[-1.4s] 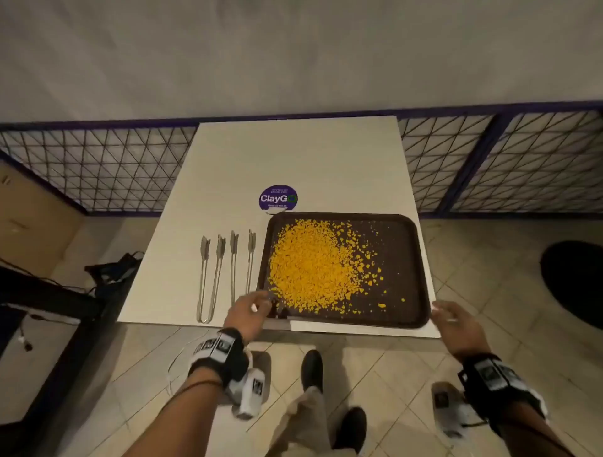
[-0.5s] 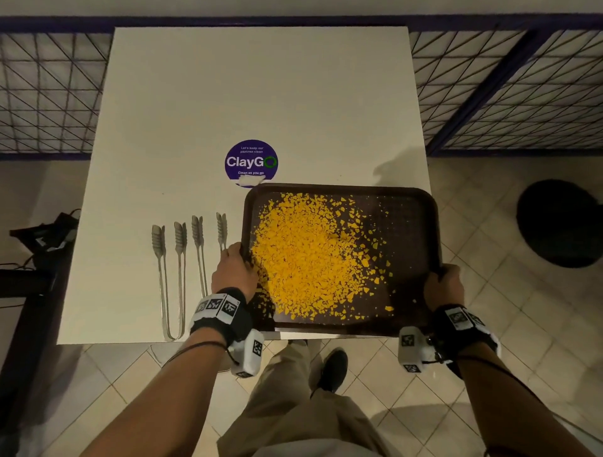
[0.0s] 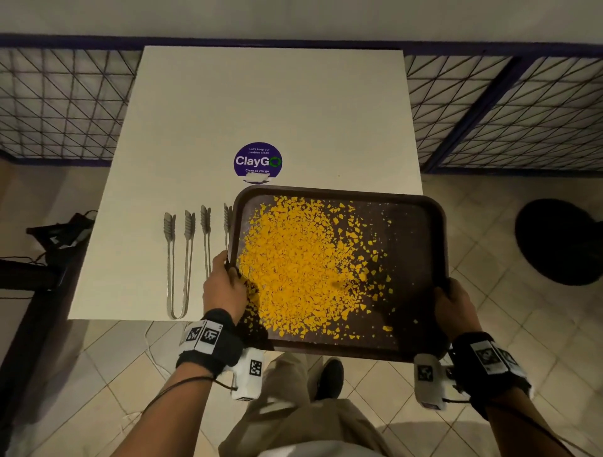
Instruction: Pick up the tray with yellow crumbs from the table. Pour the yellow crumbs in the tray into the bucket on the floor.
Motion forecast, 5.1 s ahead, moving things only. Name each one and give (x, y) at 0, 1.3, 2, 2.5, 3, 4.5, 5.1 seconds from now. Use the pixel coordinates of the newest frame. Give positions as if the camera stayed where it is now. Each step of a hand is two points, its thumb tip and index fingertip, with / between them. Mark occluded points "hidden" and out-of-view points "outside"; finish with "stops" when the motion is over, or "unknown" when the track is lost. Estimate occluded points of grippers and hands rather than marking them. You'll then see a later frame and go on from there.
brown plastic tray: (337, 271) outside (222, 441) (242, 374) (247, 366) (258, 349) (257, 348)
pile of yellow crumbs: (301, 267) outside (186, 440) (218, 372) (225, 365) (230, 349) (230, 350)
left hand: (230, 270)/(226, 252) outside (128, 446)/(130, 426) (176, 374)/(177, 363) (185, 366)/(186, 356) (236, 385)/(236, 367) (261, 395)/(262, 373)
right hand: (439, 290)/(438, 281) outside (315, 442)/(313, 427) (305, 379)/(308, 368) (306, 365)/(307, 359) (300, 359)/(304, 354) (298, 356)/(302, 351)

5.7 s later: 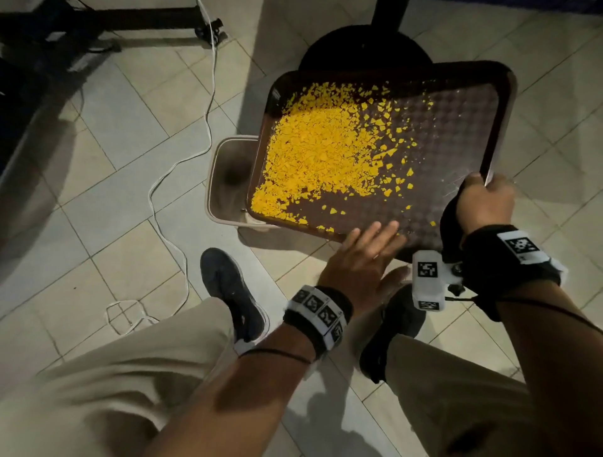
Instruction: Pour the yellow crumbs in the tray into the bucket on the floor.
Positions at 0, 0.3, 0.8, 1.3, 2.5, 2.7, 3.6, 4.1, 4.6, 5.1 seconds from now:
brown plastic tray: (379, 156) (379, 159) (374, 157) (375, 159) (370, 159) (370, 161) (369, 159) (365, 161) (379, 161) (377, 160)
pile of yellow crumbs: (318, 149) (323, 148) (325, 148) (321, 144) (309, 144) (304, 142) (298, 142) (292, 140) (302, 164) (295, 156)
left hand: (403, 270)/(397, 242) (308, 231)/(299, 214) (433, 283)/(434, 242) (342, 218)/(328, 187) (430, 196)/(425, 156) (367, 180)/(348, 146) (379, 158)/(364, 124) (408, 130)/(400, 94) (334, 109)/(309, 87) (299, 135)/(277, 120)
right hand: (479, 171)/(475, 174) (478, 175)/(470, 178) (471, 171)/(457, 178) (473, 167)/(456, 174) (478, 172)/(462, 177) (477, 172)/(459, 178) (481, 169)/(460, 176) (475, 166)/(456, 176) (480, 169)/(464, 179) (477, 166)/(464, 178)

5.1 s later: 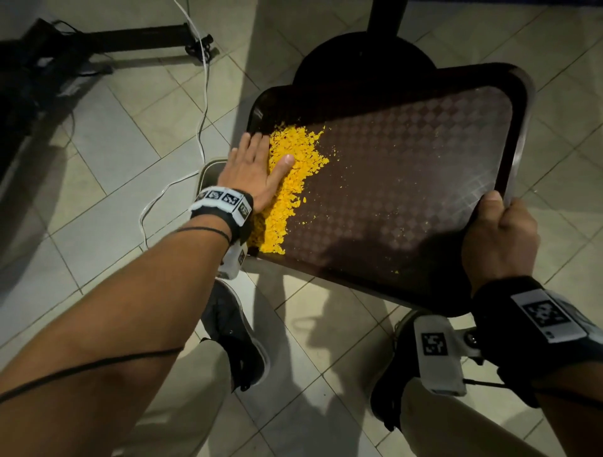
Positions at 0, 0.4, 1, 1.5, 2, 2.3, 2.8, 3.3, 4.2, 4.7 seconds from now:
brown plastic tray: (379, 183) (376, 182) (382, 179) (378, 177) (376, 173) (381, 175) (373, 175) (373, 172) (369, 175) (368, 174)
pile of yellow crumbs: (286, 179) (269, 172) (288, 189) (280, 178) (265, 183) (282, 196) (278, 185) (265, 190) (272, 200) (259, 202)
left hand: (288, 157)/(265, 139) (327, 147)/(306, 117) (312, 130)/(280, 113) (276, 199)/(255, 174) (384, 212)/(369, 161) (323, 146)/(295, 119) (272, 199)/(255, 175) (379, 202)/(359, 153) (276, 185)/(254, 164) (404, 194)/(387, 143)

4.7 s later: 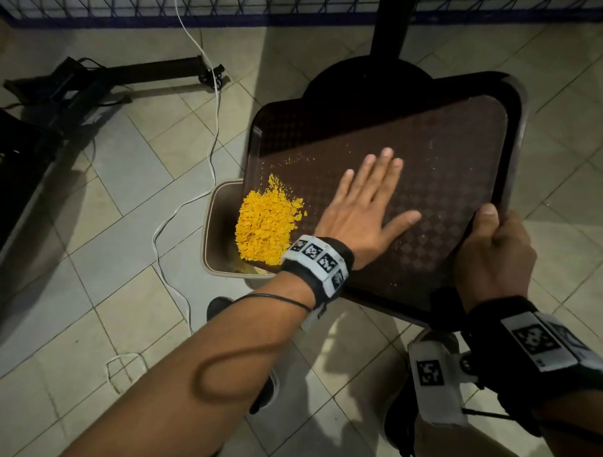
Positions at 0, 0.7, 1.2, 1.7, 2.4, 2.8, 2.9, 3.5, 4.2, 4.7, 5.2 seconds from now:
brown plastic tray: (373, 194) (372, 194) (364, 194) (368, 192) (363, 191) (367, 191) (367, 187) (364, 182) (360, 181) stops
pile of yellow crumbs: (267, 223) (269, 222) (265, 225) (267, 224) (264, 229) (262, 219) (260, 213) (273, 238) (245, 227) (273, 246) (273, 247)
left hand: (410, 213)/(391, 163) (432, 216)/(427, 169) (423, 254)/(410, 205) (375, 236)/(354, 192) (430, 316)/(422, 269) (307, 271)/(295, 240) (303, 246)/(290, 217) (280, 191)/(259, 174) (319, 202)/(295, 171) (287, 180)/(262, 160) (290, 203)/(266, 177)
right hand: (499, 204)/(481, 215) (499, 203)/(481, 215) (491, 201)/(472, 219) (497, 203)/(477, 221) (491, 198)/(469, 219) (495, 198)/(475, 220) (495, 198)/(473, 219) (484, 200)/(468, 219) (482, 197)/(465, 213) (482, 195)/(463, 211) (479, 198)/(462, 209)

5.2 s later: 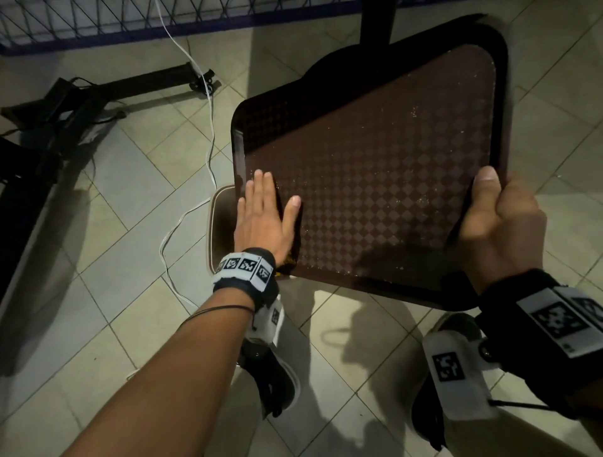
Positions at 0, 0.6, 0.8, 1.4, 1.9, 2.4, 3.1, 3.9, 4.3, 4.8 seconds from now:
brown plastic tray: (362, 166) (363, 160) (370, 155) (364, 157) (365, 155) (365, 147) (376, 132) (366, 127) (355, 122) (357, 125)
pile of yellow crumbs: (282, 244) (282, 244) (279, 226) (255, 238) (270, 254) (281, 278) (291, 272) (254, 257) (287, 274) (287, 274)
left hand: (294, 199)/(267, 175) (283, 177)/(256, 165) (283, 224)/(261, 210) (298, 242)/(267, 225) (323, 254)/(302, 252) (276, 208)/(264, 199) (278, 208)/(253, 191) (301, 240)/(281, 231) (286, 239)/(272, 232) (277, 236)/(262, 228)
right hand: (492, 170)/(474, 185) (497, 166)/(476, 184) (499, 165)/(478, 182) (495, 163)/(484, 188) (496, 159)/(483, 183) (501, 151)/(486, 178) (530, 139)/(499, 165) (525, 130)/(493, 152) (507, 131)/(485, 152) (502, 134)/(487, 160)

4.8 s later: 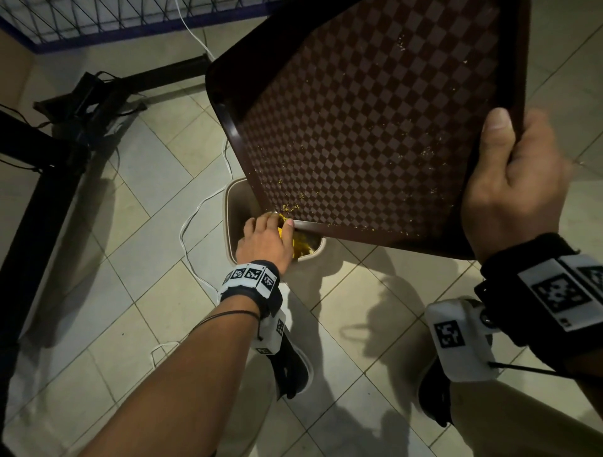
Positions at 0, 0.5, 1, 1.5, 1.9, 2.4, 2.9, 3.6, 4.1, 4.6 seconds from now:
brown plastic tray: (362, 107) (365, 101) (360, 114) (363, 117) (363, 118) (370, 124) (382, 123) (368, 118) hidden hidden
left hand: (289, 219)/(275, 213) (291, 222)/(278, 209) (289, 229)/(278, 224) (284, 226)/(274, 218) (293, 211)/(269, 191) (288, 216)/(277, 211) (381, 261)/(362, 226) (280, 196)/(256, 173) unknown
right hand: (500, 113)/(485, 137) (511, 107)/(495, 130) (503, 108)/(486, 137) (509, 112)/(490, 135) (512, 115)/(492, 134) (513, 118)/(497, 147) (527, 114)/(497, 138) (524, 107)/(492, 131) unknown

